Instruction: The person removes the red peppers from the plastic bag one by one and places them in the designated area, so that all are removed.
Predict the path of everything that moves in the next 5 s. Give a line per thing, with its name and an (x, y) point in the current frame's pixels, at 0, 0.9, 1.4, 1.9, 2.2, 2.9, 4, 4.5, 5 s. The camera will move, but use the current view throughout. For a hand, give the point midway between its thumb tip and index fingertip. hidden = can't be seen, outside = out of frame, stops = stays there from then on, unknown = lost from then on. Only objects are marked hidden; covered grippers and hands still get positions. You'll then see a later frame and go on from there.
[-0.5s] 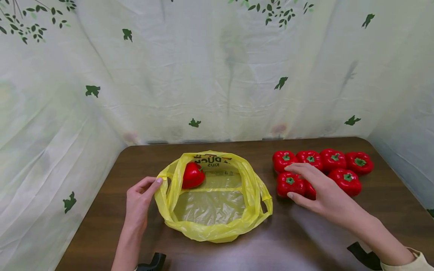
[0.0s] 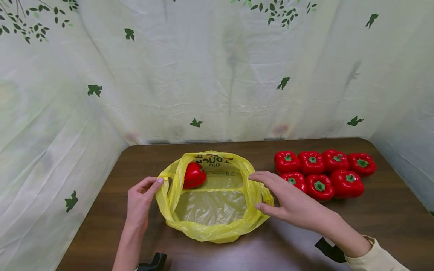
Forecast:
red bell pepper: (194, 175) (194, 175) (194, 175) (196, 176) (196, 176) (196, 180) (203, 186) stops
right hand: (246, 193) (203, 182) (195, 179) (198, 183) (199, 180) (198, 186) (204, 190) (192, 184) (192, 187)

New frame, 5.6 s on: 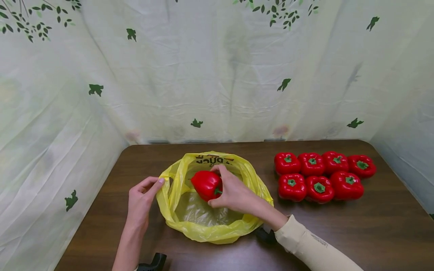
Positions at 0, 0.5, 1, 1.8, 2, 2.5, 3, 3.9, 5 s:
red bell pepper: (207, 185) (227, 181) (247, 177) (288, 175) (299, 177) (328, 179) (364, 177) (388, 187) (376, 187)
right hand: (203, 186) (215, 182) (240, 178) (284, 174) (295, 174) (326, 175) (360, 173) (386, 181) (373, 182)

